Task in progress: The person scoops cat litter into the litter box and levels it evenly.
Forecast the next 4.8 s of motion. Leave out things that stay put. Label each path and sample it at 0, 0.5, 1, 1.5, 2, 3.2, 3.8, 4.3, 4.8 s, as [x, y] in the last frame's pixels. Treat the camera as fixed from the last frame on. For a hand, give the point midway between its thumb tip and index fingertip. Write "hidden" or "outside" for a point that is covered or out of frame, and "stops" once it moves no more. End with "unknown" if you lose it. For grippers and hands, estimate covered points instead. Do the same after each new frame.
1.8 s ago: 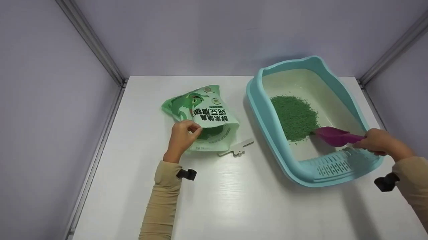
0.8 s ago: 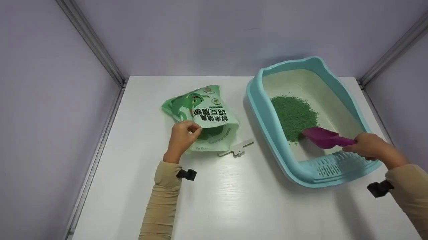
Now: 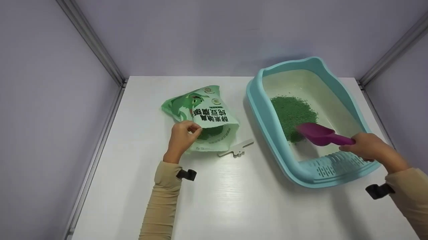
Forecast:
magenta plastic scoop: [321, 135] [321, 128] [315, 126] [306, 125] [288, 128] [253, 145] [237, 147] [230, 142] [235, 139]
right hand: [342, 150] [345, 146] [342, 147] [335, 147] [317, 149] [280, 159] [264, 160] [253, 155] [252, 152]

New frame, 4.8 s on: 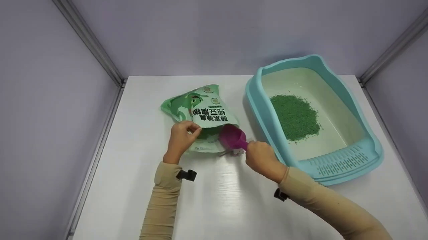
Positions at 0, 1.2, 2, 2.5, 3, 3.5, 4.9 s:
magenta plastic scoop: [234, 139] [230, 137] [226, 136] [222, 135] [221, 135] [220, 135] [226, 145]
right hand: [252, 151] [242, 151] [238, 149] [235, 148] [233, 148] [234, 152] [247, 166]

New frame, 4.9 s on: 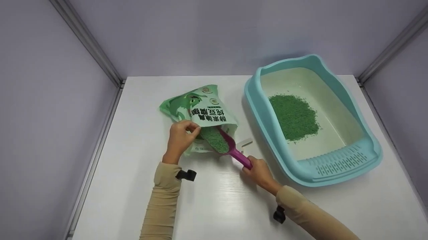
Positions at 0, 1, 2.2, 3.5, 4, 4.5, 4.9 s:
magenta plastic scoop: [225, 145] [229, 149] [236, 147] [272, 133] [289, 127] [306, 128] [320, 124]
right hand: [247, 166] [256, 170] [270, 167] [304, 154] [324, 149] [343, 146] [356, 140]

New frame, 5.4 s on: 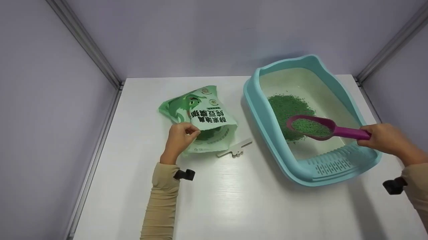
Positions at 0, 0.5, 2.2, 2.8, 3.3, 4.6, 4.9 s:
magenta plastic scoop: [322, 129] [321, 135] [340, 123] [331, 114] [333, 121] [323, 123] [319, 122]
right hand: [358, 140] [357, 144] [370, 130] [356, 126] [355, 134] [345, 142] [341, 141]

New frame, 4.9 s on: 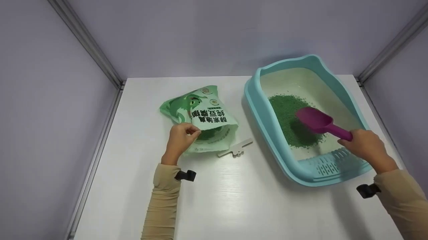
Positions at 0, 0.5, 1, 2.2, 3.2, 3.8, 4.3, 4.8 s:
magenta plastic scoop: [320, 122] [314, 120] [308, 117] [278, 125] [252, 139] [241, 142] [236, 146] [231, 146]
right hand: [342, 142] [339, 142] [339, 142] [310, 146] [284, 154] [268, 156] [262, 160] [254, 158]

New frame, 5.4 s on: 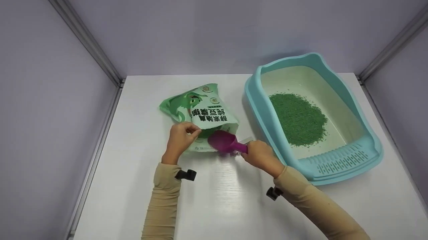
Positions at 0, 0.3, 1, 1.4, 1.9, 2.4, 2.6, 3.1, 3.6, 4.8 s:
magenta plastic scoop: [226, 143] [221, 140] [219, 140] [222, 142] [228, 147] [230, 149] [233, 148] [238, 149] [257, 141] [312, 121]
right hand: [246, 153] [239, 153] [237, 154] [241, 157] [250, 165] [255, 167] [258, 167] [265, 165] [286, 159] [334, 145]

